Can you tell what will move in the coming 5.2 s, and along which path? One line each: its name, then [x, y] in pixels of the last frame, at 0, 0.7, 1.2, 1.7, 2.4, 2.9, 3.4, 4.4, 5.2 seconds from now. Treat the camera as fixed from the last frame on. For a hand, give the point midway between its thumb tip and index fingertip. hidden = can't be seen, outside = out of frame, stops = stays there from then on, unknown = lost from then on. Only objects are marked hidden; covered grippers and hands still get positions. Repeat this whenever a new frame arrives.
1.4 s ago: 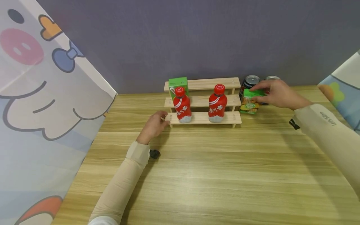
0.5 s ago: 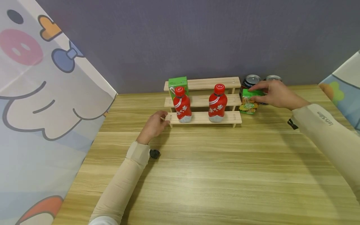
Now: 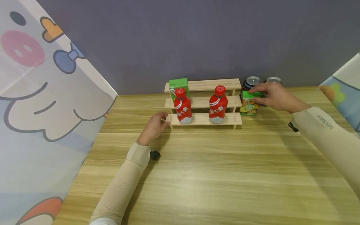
right hand: [253, 95] [254, 94] [255, 95] [256, 95] [255, 92] [253, 89] [250, 87] [240, 83] [230, 79]

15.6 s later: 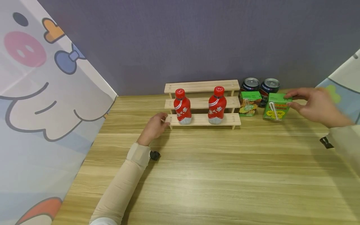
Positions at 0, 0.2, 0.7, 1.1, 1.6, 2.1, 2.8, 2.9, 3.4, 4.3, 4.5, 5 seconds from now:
green drink carton with yellow flowers and straw: [277, 107] [275, 107] [272, 106] [272, 105] [269, 108] stops
right hand: [292, 100] [290, 101] [286, 100] [286, 100] [285, 97] [275, 95] [248, 95] [246, 94] [227, 93] [218, 94] stops

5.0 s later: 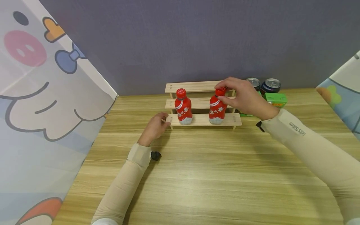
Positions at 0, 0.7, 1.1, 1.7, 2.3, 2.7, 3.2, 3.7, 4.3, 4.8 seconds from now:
red and white drink bottle: [218, 106] [229, 106] [238, 106] [255, 109] [258, 112] [257, 113] [255, 113] [256, 113] [253, 117] [253, 117]
right hand: [219, 94] [233, 91] [244, 91] [263, 94] [267, 99] [265, 100] [263, 101] [263, 102] [261, 101] [258, 100]

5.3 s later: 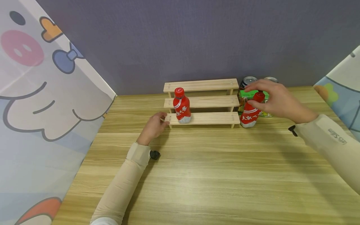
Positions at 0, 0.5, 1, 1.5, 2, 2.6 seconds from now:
right hand: [251, 97] [245, 98] [236, 100] [227, 102] [221, 100] [211, 96]

